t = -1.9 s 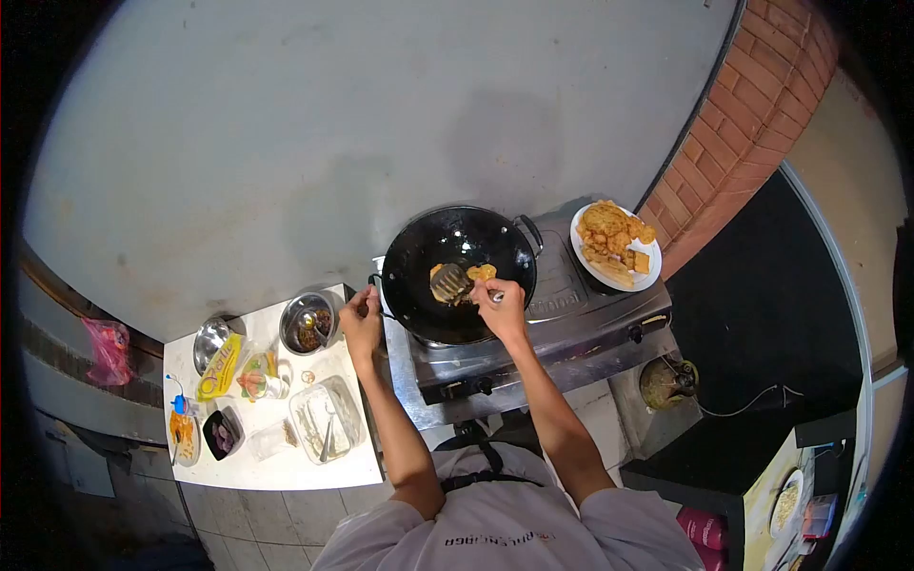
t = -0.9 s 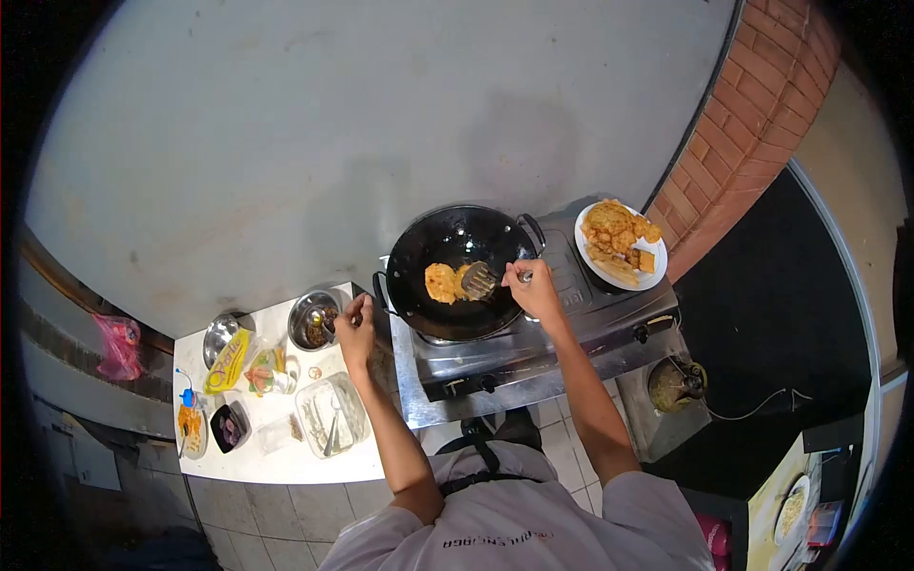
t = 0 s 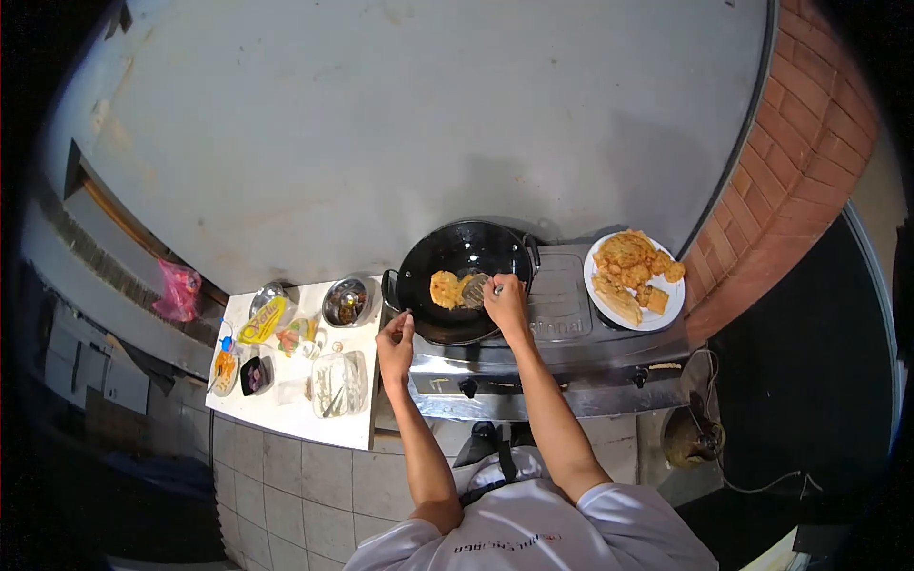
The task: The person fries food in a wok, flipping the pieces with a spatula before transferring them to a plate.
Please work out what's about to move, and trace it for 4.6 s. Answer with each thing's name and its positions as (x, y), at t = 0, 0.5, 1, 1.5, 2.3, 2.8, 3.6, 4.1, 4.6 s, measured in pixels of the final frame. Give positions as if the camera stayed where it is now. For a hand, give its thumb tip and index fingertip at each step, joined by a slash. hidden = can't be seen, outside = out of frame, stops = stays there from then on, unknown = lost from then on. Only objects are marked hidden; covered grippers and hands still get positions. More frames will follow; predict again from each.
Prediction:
slotted metal spatula: (480, 290) (481, 294) (488, 288) (482, 291) (452, 293) (453, 293) (453, 291) (475, 281) (496, 276)
left hand: (412, 317)/(409, 312) (397, 332)/(393, 329) (398, 337)/(395, 333) (397, 332)/(396, 327) (380, 342)/(375, 336) (392, 325)/(389, 321) (387, 316)/(384, 310) (398, 315)/(395, 307) (406, 315)/(404, 308)
right hand: (487, 281)/(491, 287) (492, 292)/(496, 300) (503, 289)/(504, 299) (500, 288)/(500, 300) (468, 293)/(466, 295) (467, 296)/(466, 300) (468, 291)/(467, 298) (504, 286)/(497, 288) (517, 286)/(515, 286)

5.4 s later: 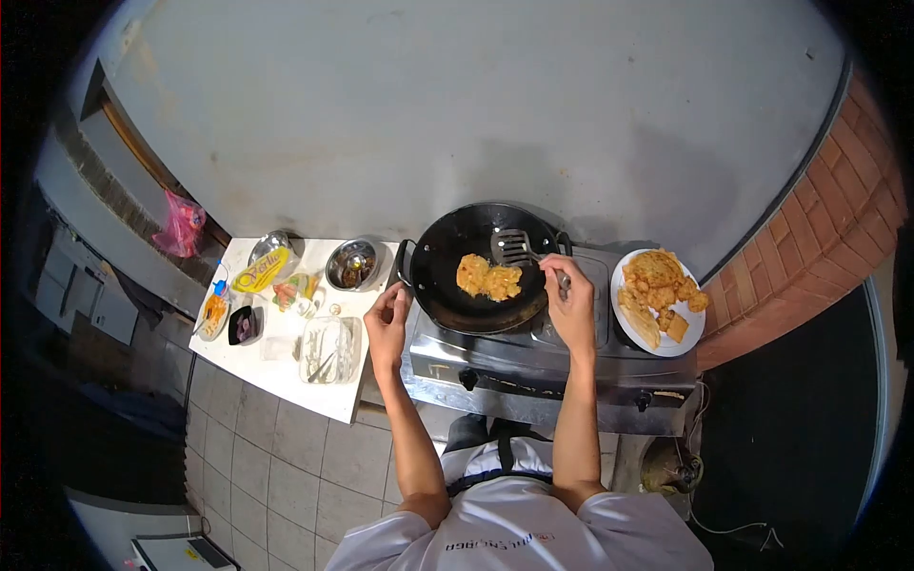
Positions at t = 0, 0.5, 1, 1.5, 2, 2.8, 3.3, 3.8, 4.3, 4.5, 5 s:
slotted metal spatula: (520, 251) (516, 254) (524, 254) (513, 262) (509, 273) (504, 276) (502, 273) (501, 271) (498, 270) (496, 269) (487, 267)
left hand: (404, 292)/(402, 283) (391, 293)/(390, 287) (390, 297)/(389, 290) (387, 300)/(386, 293) (389, 302)/(387, 294) (397, 300)/(395, 294) (399, 300)/(398, 296) (396, 301)/(394, 297) (385, 301)/(382, 295) (383, 302)/(381, 297) (388, 283)/(388, 277)
right hand: (549, 271)/(548, 265) (534, 266)/(532, 260) (542, 264)/(541, 254) (530, 266)/(530, 260) (540, 266)/(540, 267) (534, 264)/(537, 285) (534, 261)/(532, 277) (530, 256)/(529, 271) (523, 244)/(524, 258) (519, 244)/(521, 262) (528, 246)/(527, 270)

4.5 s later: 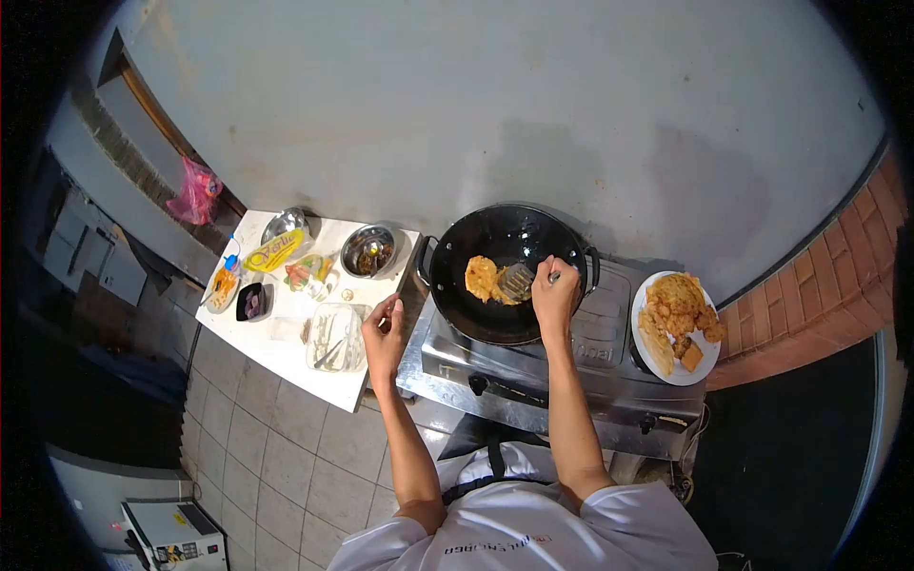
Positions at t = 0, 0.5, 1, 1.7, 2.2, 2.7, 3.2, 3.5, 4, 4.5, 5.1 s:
slotted metal spatula: (521, 281) (512, 278) (496, 285) (495, 284) (497, 283) (496, 284) (495, 285) (495, 285) (495, 284) (494, 286) (500, 277)
left hand: (400, 303)/(398, 296) (407, 283)/(407, 276) (416, 275)/(413, 266) (413, 269)/(413, 258) (418, 267)/(416, 257) (419, 270)/(412, 261) (417, 251)/(413, 249) (423, 251)/(416, 248) (422, 252)/(416, 249) (422, 251)/(416, 249) (409, 242)/(403, 239)
right hand: (548, 257)/(548, 276) (558, 262)/(553, 287) (518, 280)/(512, 293) (517, 289)/(518, 301) (516, 290)/(519, 303) (517, 290)/(518, 303) (518, 290)/(518, 303) (516, 292)/(518, 305) (517, 290)/(519, 305) (519, 291)/(521, 306) (537, 286)/(528, 300)

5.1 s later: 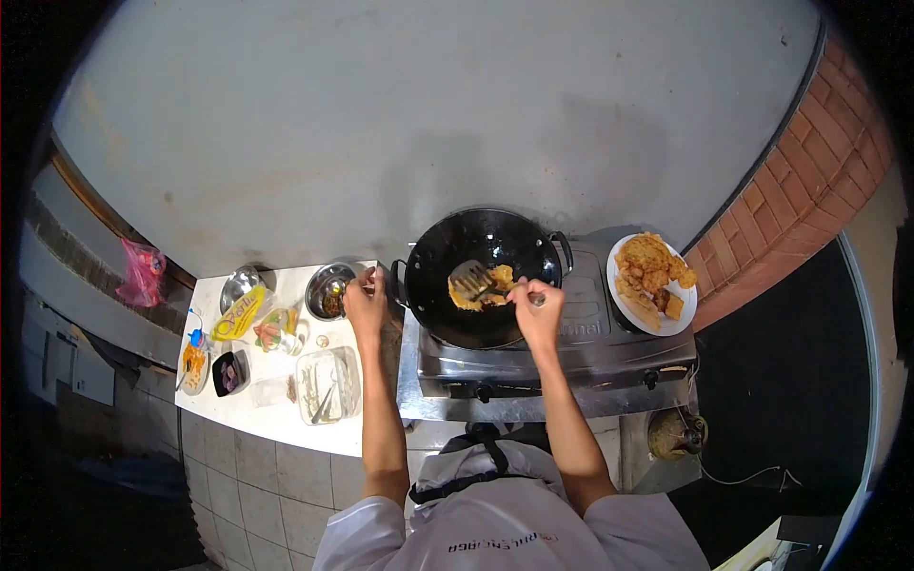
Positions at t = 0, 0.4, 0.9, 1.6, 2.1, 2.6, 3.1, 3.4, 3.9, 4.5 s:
slotted metal spatula: (481, 283) (513, 286) (503, 287) (530, 276) (547, 275) (524, 284) (526, 277) (534, 282) (546, 273) (549, 263)
lumpy golden fritter: (500, 281) (500, 281) (500, 281) (500, 281) (500, 281) (500, 281) (505, 292) (507, 293) (521, 290) (524, 280)
left hand: (380, 271)/(371, 270) (371, 296)/(369, 294) (369, 304)/(368, 298) (375, 318)/(372, 310) (411, 348)/(404, 338) (414, 385)/(404, 375) (415, 385)/(407, 375) (405, 386)/(398, 378) (414, 377)/(407, 368) (413, 375)/(406, 365)
right hand: (519, 281)/(513, 297) (539, 265)/(541, 283) (528, 274)/(534, 283) (540, 237)/(551, 239) (519, 228)/(528, 223) (521, 234)/(529, 236) (531, 236)/(535, 241) (554, 242)/(554, 250) (569, 230)/(568, 235) (574, 220)/(573, 224)

